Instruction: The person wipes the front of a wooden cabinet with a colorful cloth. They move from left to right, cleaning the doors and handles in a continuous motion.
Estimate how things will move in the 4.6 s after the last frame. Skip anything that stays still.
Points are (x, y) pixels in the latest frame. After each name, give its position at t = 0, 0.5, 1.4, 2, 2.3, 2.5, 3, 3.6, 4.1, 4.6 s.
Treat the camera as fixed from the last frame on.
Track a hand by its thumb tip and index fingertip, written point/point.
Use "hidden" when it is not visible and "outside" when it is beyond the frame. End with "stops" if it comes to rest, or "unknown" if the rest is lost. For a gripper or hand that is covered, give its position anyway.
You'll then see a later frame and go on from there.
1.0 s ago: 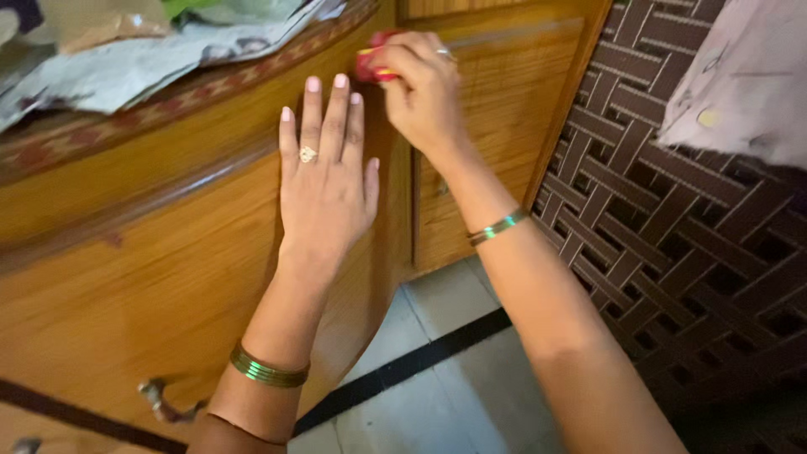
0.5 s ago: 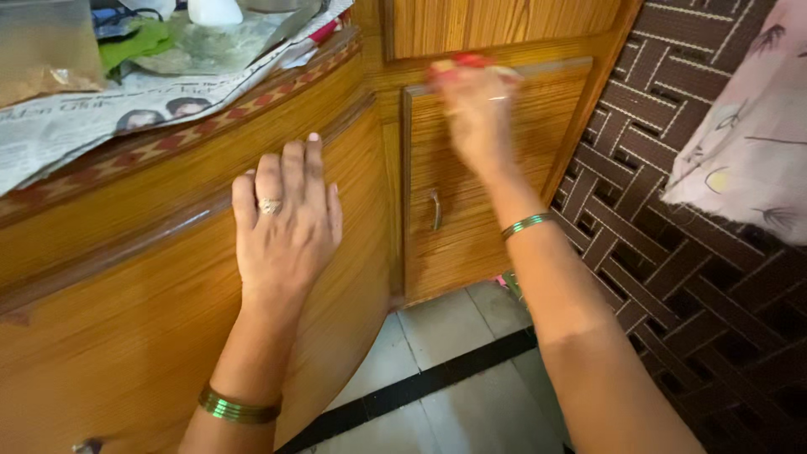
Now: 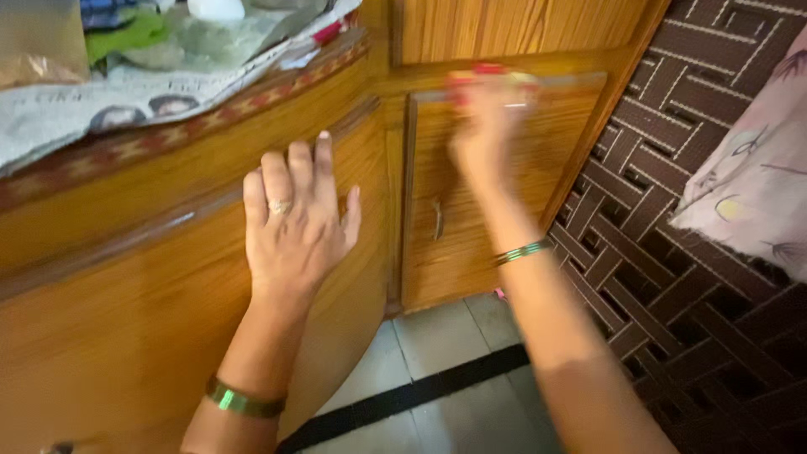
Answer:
red and yellow patterned cloth: (485, 83) (513, 65) (458, 62) (498, 49) (565, 49) (573, 59) (609, 51) (430, 125) (426, 298) (422, 265)
left hand: (350, 189)/(320, 138) (334, 185)/(303, 126) (332, 179)/(306, 117) (334, 176)/(310, 116) (331, 165)/(305, 124) (331, 164)/(306, 128) (320, 158)/(302, 123) (347, 140)/(330, 144) (357, 149)/(341, 160) (355, 153)/(341, 155)
right hand: (477, 114)/(459, 90) (499, 91)/(499, 63) (447, 111)/(439, 58) (486, 92)/(474, 48) (544, 92)/(534, 52) (538, 92)/(548, 47) (570, 83)/(572, 46) (394, 177)/(400, 132) (415, 322)/(407, 303) (425, 258)/(409, 249)

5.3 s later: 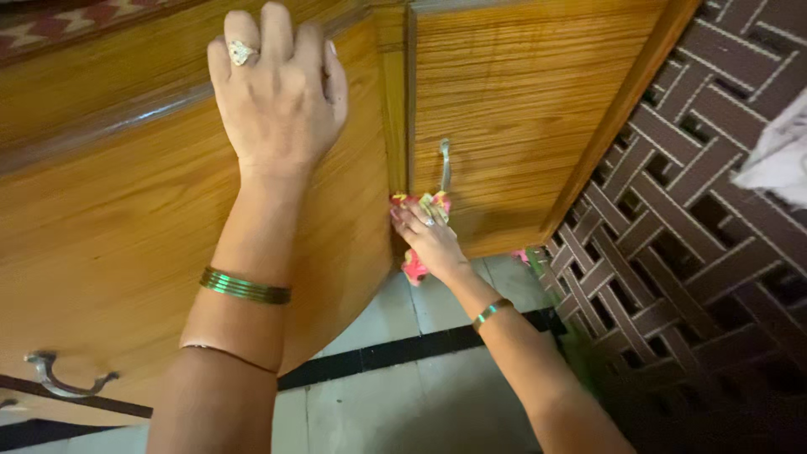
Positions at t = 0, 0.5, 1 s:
red and yellow patterned cloth: (421, 227) (477, 204) (441, 222)
left hand: (320, 55)/(310, 50) (444, 249)/(428, 230) (448, 180)/(458, 194)
right hand: (412, 233)/(396, 214) (496, 194)/(497, 149) (443, 224)/(454, 152)

